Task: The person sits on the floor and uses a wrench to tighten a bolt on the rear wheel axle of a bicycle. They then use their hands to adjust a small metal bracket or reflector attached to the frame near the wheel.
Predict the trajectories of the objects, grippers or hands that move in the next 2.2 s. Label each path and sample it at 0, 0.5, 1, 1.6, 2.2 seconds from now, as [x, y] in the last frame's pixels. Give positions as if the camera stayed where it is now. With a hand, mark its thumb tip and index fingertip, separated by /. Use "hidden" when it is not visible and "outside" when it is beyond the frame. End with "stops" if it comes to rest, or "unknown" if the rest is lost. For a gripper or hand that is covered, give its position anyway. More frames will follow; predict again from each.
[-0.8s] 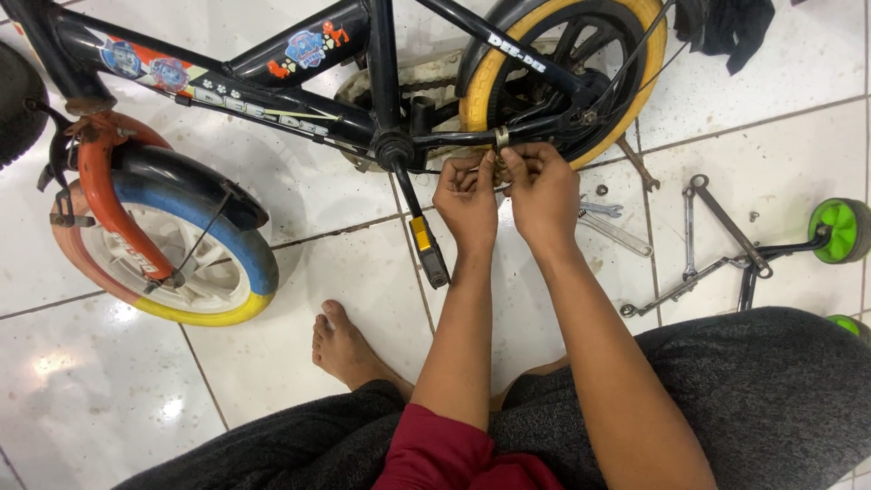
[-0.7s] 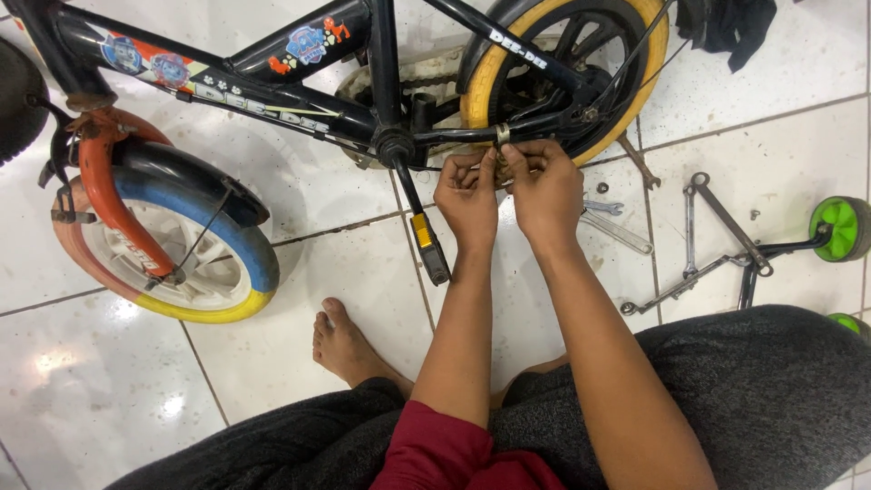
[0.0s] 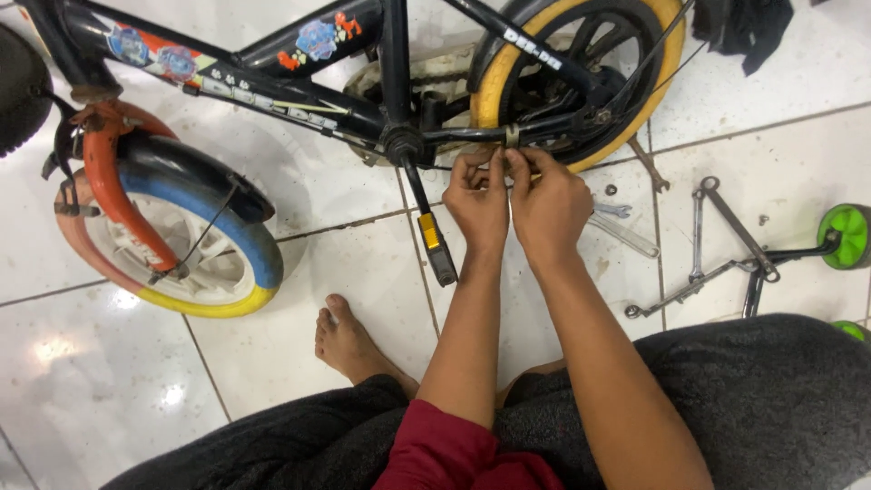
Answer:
right hand: [513, 152]/[523, 157] [512, 146]/[517, 156] [511, 143]/[507, 152] [508, 144]/[507, 151] [508, 147]/[499, 161]

